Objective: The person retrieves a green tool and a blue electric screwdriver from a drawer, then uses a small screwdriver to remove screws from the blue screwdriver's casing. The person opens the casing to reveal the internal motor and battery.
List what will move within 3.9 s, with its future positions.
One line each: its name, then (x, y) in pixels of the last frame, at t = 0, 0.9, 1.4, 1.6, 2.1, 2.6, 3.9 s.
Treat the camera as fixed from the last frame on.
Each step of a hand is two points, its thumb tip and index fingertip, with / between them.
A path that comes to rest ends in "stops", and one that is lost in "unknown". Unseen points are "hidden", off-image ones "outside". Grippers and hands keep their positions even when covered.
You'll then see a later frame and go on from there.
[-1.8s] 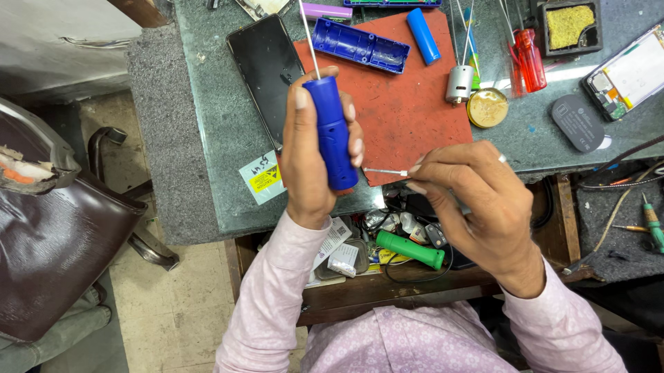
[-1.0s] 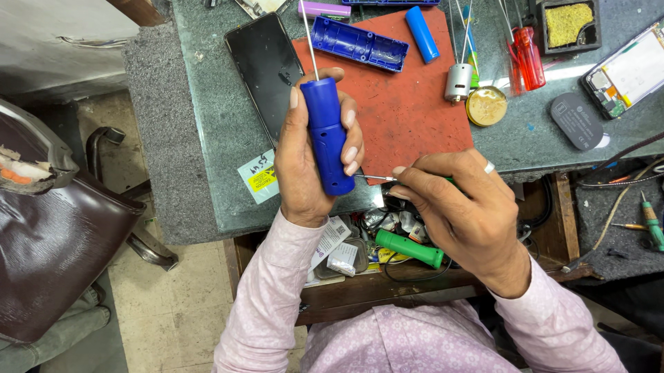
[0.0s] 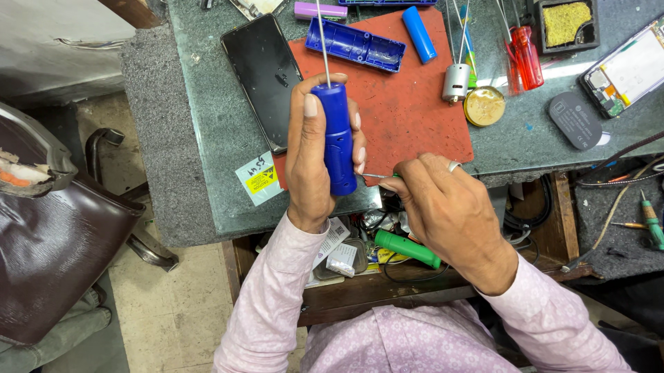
small green-handled screwdriver: (399, 177) (422, 179) (402, 177) stops
right hand: (386, 184)/(400, 175) (399, 188)/(395, 171) (388, 187)/(395, 169) (389, 188)/(395, 170) (394, 192)/(389, 164) (395, 195)/(390, 159) (396, 187)/(385, 153)

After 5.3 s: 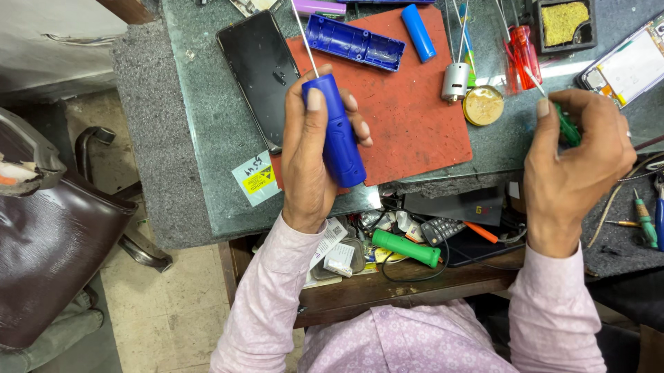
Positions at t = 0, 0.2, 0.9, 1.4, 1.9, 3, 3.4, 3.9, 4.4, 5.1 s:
blue electric screwdriver: (335, 131) (342, 130) (354, 121) (366, 118) (366, 116) (372, 115) (354, 115) (351, 119) (373, 128) (377, 132)
small green-handled screwdriver: (560, 118) (553, 114) (536, 115) (536, 115) (536, 115) (536, 115) (536, 115) (576, 95) (529, 104) (504, 73)
left hand: (309, 99)/(329, 73) (326, 100)/(332, 69) (347, 105)/(341, 72) (387, 145)/(339, 65) (389, 144)/(340, 61) (393, 152)/(337, 57) (370, 148)/(328, 61) (384, 126)/(354, 86) (397, 140)/(381, 89) (393, 152)/(384, 97)
right hand: (546, 119)/(552, 112) (541, 119)/(550, 114) (366, 180)/(365, 125) (389, 176)/(381, 122) (396, 174)/(385, 119) (396, 176)/(392, 115) (529, 119)/(555, 97) (567, 119)/(581, 108) (538, 111)/(558, 92) (499, 92)/(537, 48)

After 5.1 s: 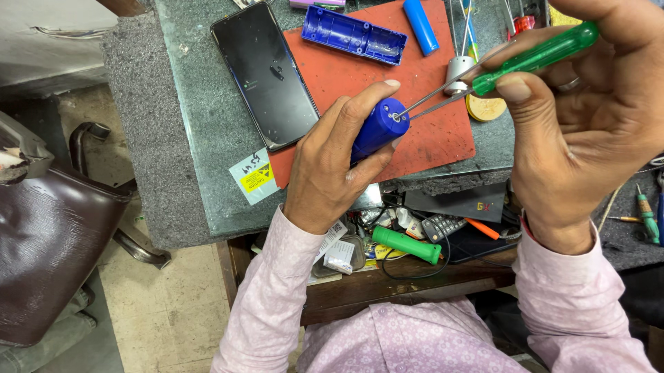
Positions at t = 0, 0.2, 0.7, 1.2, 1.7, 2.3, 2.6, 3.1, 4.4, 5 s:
blue electric screwdriver: (378, 127) (379, 127) (382, 130) (382, 128) (378, 117) stops
small green-handled screwdriver: (514, 67) (508, 66) (514, 67) (510, 66) (493, 55) (485, 52) (488, 52) (490, 48) (501, 53) (500, 52)
left hand: (394, 148)/(385, 91) (395, 149)/(385, 91) (395, 147)/(381, 93) (396, 146)/(380, 106) (393, 130)/(372, 98) (394, 122)/(370, 94) stops
right hand: (505, 86)/(546, 40) (501, 88)/(543, 41) (498, 87)/(544, 39) (496, 82)/(541, 32) (519, 38)/outside (531, 26)/(543, 20) (541, 22)/(540, 17) (548, 23)/(543, 20) (548, 36)/(558, 7) (544, 34)/outside

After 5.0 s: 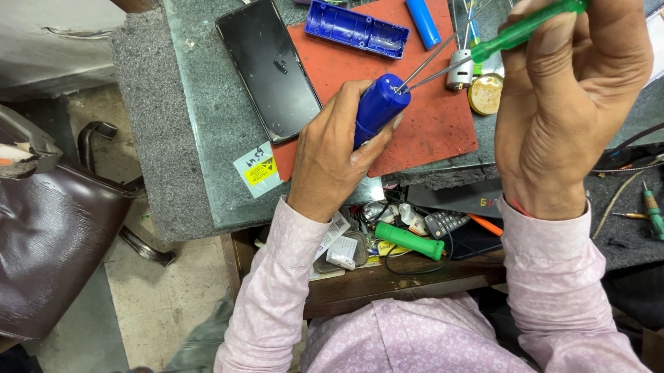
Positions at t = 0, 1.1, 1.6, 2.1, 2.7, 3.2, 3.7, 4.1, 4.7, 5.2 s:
blue electric screwdriver: (379, 107) (378, 107) (382, 109) (381, 109) (381, 110) (371, 105) (394, 57) (382, 47) (313, 42) (262, 90)
small green-handled screwdriver: (502, 40) (488, 79) (485, 79) (482, 79) (478, 78) (438, 83) (434, 138) (423, 142) (403, 146) (396, 139)
left hand: (398, 117)/(372, 90) (395, 121)/(371, 87) (394, 126)/(374, 90) (397, 126)/(375, 89) (397, 126)/(376, 92) (398, 116)/(370, 82) (398, 80)/(378, 34) (402, 96)/outside (341, 47)/(314, 22) (222, 75)/(267, 32)
right hand: (548, 25)/outside (418, 88)/(462, 17) (420, 90)/(482, 2) (421, 94)/(479, 14) (416, 84)/(479, 16) (415, 84)/(441, 37) (401, 138)/(412, 124) (392, 145)/(400, 127) (380, 148)/(385, 139) (384, 142)/(387, 133)

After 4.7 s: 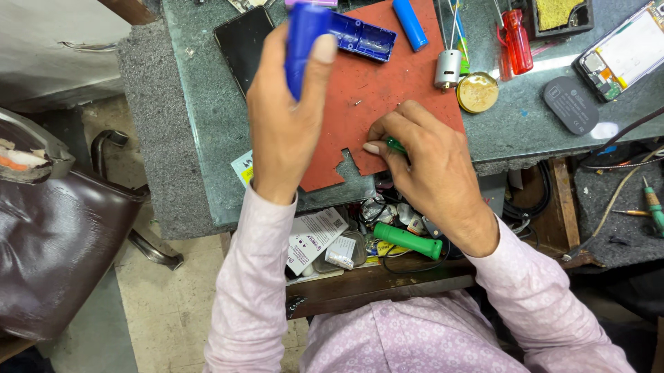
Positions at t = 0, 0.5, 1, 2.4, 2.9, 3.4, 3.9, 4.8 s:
blue electric screwdriver: (304, 47) (257, 93) (250, 98) (256, 109) (256, 115) (253, 120) (253, 123) (257, 129)
small green-handled screwdriver: (395, 145) (389, 138) (422, 86) (386, 123) (458, 96) (368, 250) (326, 276) hidden
green plastic tube handle: (409, 240) (409, 240) (409, 240) (409, 240) (409, 240) (409, 240) (409, 240) (381, 238)
white printed packaging card: (314, 237) (314, 237) (314, 237) (314, 237) (314, 237) (314, 237) (300, 231) (302, 232)
left hand: (330, 50)/(306, 27) (217, 79)/(262, 39) (198, 87)/(255, 40) (202, 92)/(267, 96) (200, 95)/(264, 101) (203, 104)/(256, 102) (202, 110)/(254, 105) (209, 111)/(256, 117)
right hand: (374, 147)/(378, 138) (377, 141)/(380, 132) (399, 90)/(401, 83) (386, 122)/(376, 110) (453, 102)/(444, 94) (389, 258)/(362, 216) (349, 283)/(329, 234) (393, 231)/(362, 224)

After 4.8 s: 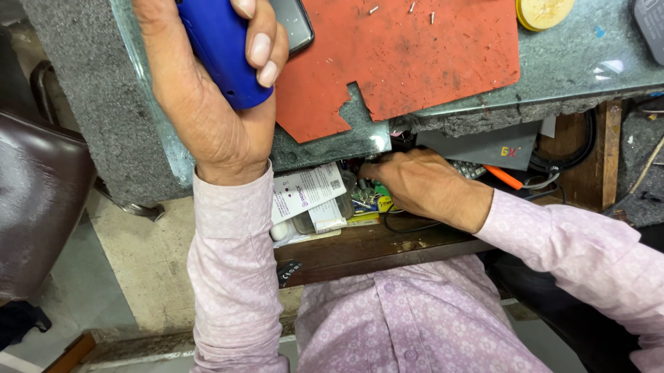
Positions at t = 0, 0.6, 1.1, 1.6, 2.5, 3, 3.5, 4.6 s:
blue electric screwdriver: (223, 44) (229, 41) (232, 43) (232, 50) (234, 59) (234, 62) (233, 62) (238, 55)
small green-handled screwdriver: hidden hidden (374, 168) (372, 185) (345, 173) hidden hidden (344, 202)
green plastic tube handle: (386, 192) (405, 195) (423, 199) stops
left hand: (142, 9)/(221, 24) outside/(230, 24) outside/(233, 28) (146, 2)/(233, 28) outside/(225, 43) outside/(226, 44) outside/(225, 45) outside/(247, 33)
right hand: (397, 182)/(361, 174) (400, 180)/(372, 163) (360, 177)/(345, 172) (356, 196)/(335, 190) (351, 178)/(320, 177) (331, 201)/(313, 206) (322, 206)/(307, 207) (345, 216)/(328, 175)

